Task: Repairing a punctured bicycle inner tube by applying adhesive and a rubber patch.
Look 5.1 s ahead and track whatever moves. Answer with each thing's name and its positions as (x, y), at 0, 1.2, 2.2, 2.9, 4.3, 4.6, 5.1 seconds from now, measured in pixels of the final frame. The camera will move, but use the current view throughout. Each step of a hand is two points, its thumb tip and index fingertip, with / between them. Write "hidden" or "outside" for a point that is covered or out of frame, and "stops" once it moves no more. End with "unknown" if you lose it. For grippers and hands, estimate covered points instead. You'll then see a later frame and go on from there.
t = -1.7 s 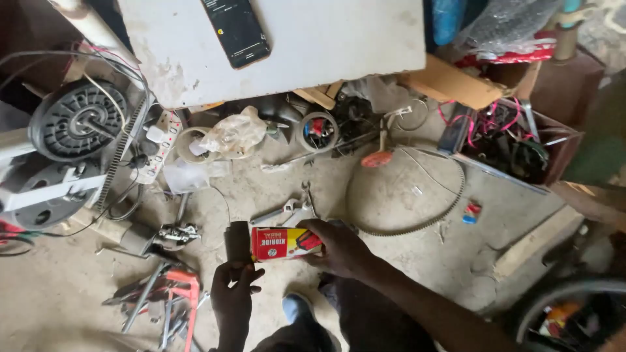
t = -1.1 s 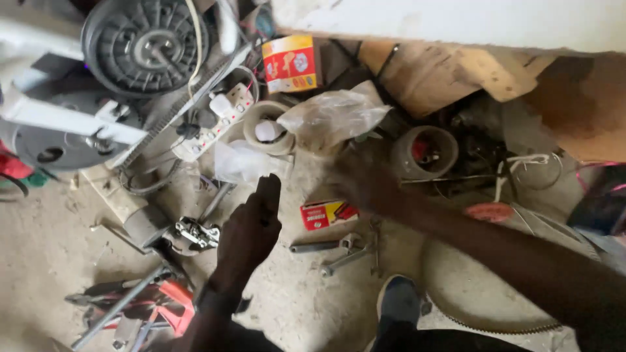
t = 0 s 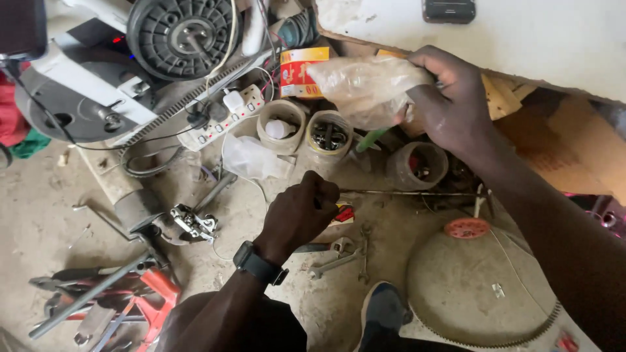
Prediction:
black rubber inner tube piece: (313, 184) (296, 221) (414, 285) (410, 268) (386, 268) (384, 265) (370, 254)
crumpled dirty plastic bag: (368, 88) (342, 125) stops
left hand: (326, 202)/(319, 195) (299, 232)/(292, 226) (410, 266)/(406, 250) (399, 249)/(396, 234) (378, 240)/(378, 227) (384, 238)/(374, 220) (372, 241)/(360, 210)
right hand: (413, 80)/(394, 80) (272, 178)/(271, 183) (417, 322)/(420, 276) (428, 327)/(412, 267) (392, 311)/(388, 276) (387, 296)/(382, 265) (395, 279)/(383, 246)

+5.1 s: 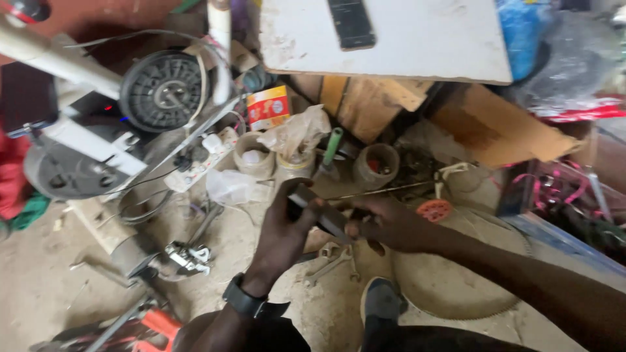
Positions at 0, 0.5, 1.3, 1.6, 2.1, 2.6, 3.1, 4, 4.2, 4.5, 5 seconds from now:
black rubber inner tube piece: (324, 214) (338, 218) (372, 121) (361, 131) (373, 136) (358, 156) (278, 233) (259, 296) (251, 286) (238, 246) (263, 134)
white wooden board: (383, 37) (383, 37) (381, 39) (378, 54) (385, 52) (340, 70) (237, 145) (207, 230) (213, 218) (229, 175) (302, 110)
smartphone with lit screen: (351, 22) (351, 22) (351, 22) (351, 22) (343, 31) (308, 42) (181, 18) (172, 39) (184, 38) stops
left hand: (319, 198)/(310, 183) (322, 178)/(328, 177) (364, 72)/(365, 78) (352, 82)/(353, 88) (368, 83)/(367, 90) (341, 103)/(341, 106) (243, 198)/(246, 216) (230, 262)/(232, 278) (219, 253)/(221, 276) (221, 201)/(223, 212) (292, 116)/(282, 105)
right hand: (347, 229)/(336, 210) (414, 149)/(402, 149) outside (386, 19)/(394, 25) (326, 39)/(349, 7) (298, 54)/(300, 19) (186, 31)/(191, 2) (181, 30)/(183, 6) (214, 49)/(215, 53) (356, 198)/(323, 152) (398, 197)/(376, 166)

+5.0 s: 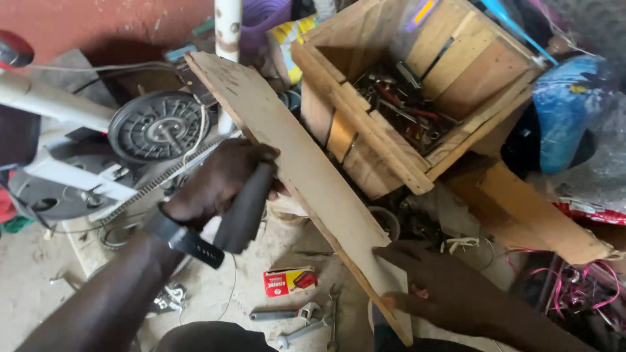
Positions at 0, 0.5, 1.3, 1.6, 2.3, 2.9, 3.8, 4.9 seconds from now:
black rubber inner tube piece: (245, 210) (263, 124) (282, 148) (296, 120) hidden hidden (326, 228) (230, 245)
white wooden board: (298, 176) (300, 125) (267, 69) (268, 78) stops
red and white patch box: hidden hidden (434, 109) (434, 109) hidden hidden (321, 163) (225, 169)
left hand: (280, 194)/(273, 176) (298, 112)/(293, 96) (302, 106)/(303, 89) (307, 111)/(312, 94) (414, 168)/(410, 148) (421, 163)/(412, 147) (301, 151)/(327, 146) (172, 198)/(168, 176)
right hand: (387, 303)/(372, 250) (371, 247)/(371, 206) (314, 131)/(323, 104) (354, 177)/(347, 165) (396, 129)/(397, 131) (398, 102)/(405, 114) (321, 149)/(313, 134) (264, 176)/(271, 176)

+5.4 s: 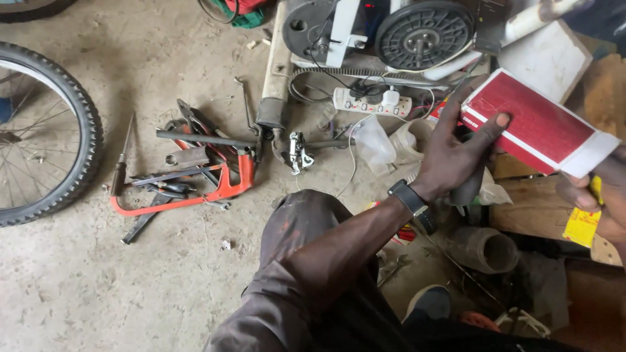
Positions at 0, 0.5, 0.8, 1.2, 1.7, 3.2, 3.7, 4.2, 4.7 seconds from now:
black rubber inner tube piece: (468, 181) (475, 189) (474, 183) (474, 180) (586, 222) (528, 194) (508, 194) (530, 193) (538, 206)
red and white patch box: (536, 124) (532, 136) (517, 116) (500, 111) outside hidden hidden hidden hidden
yellow glue tube: (585, 217) (584, 224) outside outside outside outside outside outside outside
foil sheet of rubber patches: hidden hidden (586, 153) outside outside (598, 146) (572, 166) (608, 165) (606, 170)
left hand: (502, 118)/(486, 81) (507, 129)/(491, 91) (490, 112)/(468, 79) (479, 114)/(476, 98) outside (612, 154)/(600, 154) (605, 170)/(593, 167) outside/(594, 165) outside/(612, 165)
right hand: (562, 162)/(581, 177) (572, 168)/(572, 176) (606, 159)/(620, 175) outside outside outside (608, 181)/(622, 142) outside outside

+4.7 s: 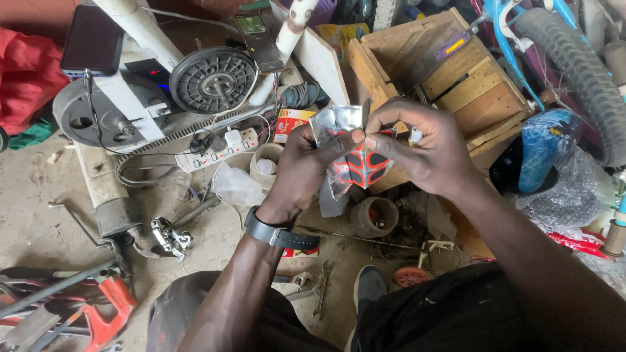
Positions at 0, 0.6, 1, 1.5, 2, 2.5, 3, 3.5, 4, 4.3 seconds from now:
black rubber inner tube piece: (332, 198) (331, 200) (353, 209) (355, 216) (364, 220) (345, 203) (319, 150) (314, 214) stops
yellow glue tube: (415, 137) (415, 137) (418, 147) (426, 153) (434, 160) (443, 167) (441, 148) (420, 158) stops
foil sheet of rubber patches: (352, 149) (350, 151) (358, 155) (358, 161) (356, 163) (355, 141) (369, 184) (362, 195) (357, 197) (355, 195)
left hand: (368, 131)/(355, 142) (367, 134)/(352, 150) (372, 126)/(368, 140) (375, 133)/(372, 137) (372, 134)/(369, 133) (361, 108)/(355, 120) (361, 147)/(351, 123) (359, 147)/(362, 144) (362, 145)/(364, 139) (357, 141)/(359, 137)
right hand: (367, 139)/(365, 131) (367, 143)/(367, 136) (373, 137)/(374, 132) (373, 140)/(378, 157) (377, 143)/(375, 149) (387, 145)/(380, 141) (382, 161)/(379, 154) (365, 160)/(370, 163) stops

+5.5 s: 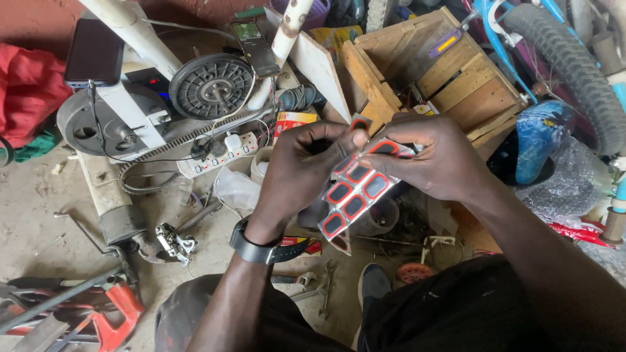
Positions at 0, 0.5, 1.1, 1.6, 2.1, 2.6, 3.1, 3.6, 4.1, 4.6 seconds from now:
black rubber inner tube piece: (313, 209) (309, 214) (309, 201) (309, 192) (321, 191) (260, 257) (263, 260) (261, 239) (265, 215) (274, 219)
yellow glue tube: hidden (434, 173) (452, 162) (465, 153) (485, 147) (333, 202) (278, 184) (262, 179) (226, 167) (203, 167)
foil sheet of rubber patches: (357, 186) (363, 194) (337, 213) (388, 126) hidden hidden hidden hidden hidden hidden
single orange-edged black patch: hidden (375, 138) (391, 147) (430, 114) (465, 85) (312, 169) (308, 166) (303, 164) (306, 182) (309, 202)
left hand: (362, 140)/(362, 145) (369, 168)/(370, 157) (345, 194)/(351, 187) (346, 137)/(350, 132) (350, 131)/(353, 132) (308, 214)/(304, 201) (294, 208)/(295, 201) (276, 176)/(286, 183) (233, 154)/(256, 150) (212, 155)/(238, 149)
right hand: (364, 162)/(381, 163) (375, 155)/(363, 147) (383, 161)/(384, 162) (415, 127)/(412, 126) (439, 95)/(448, 101) (304, 179)/(308, 181) (304, 151)/(308, 148) (300, 165)/(287, 159) (287, 194)/(284, 203) (288, 219)/(288, 217)

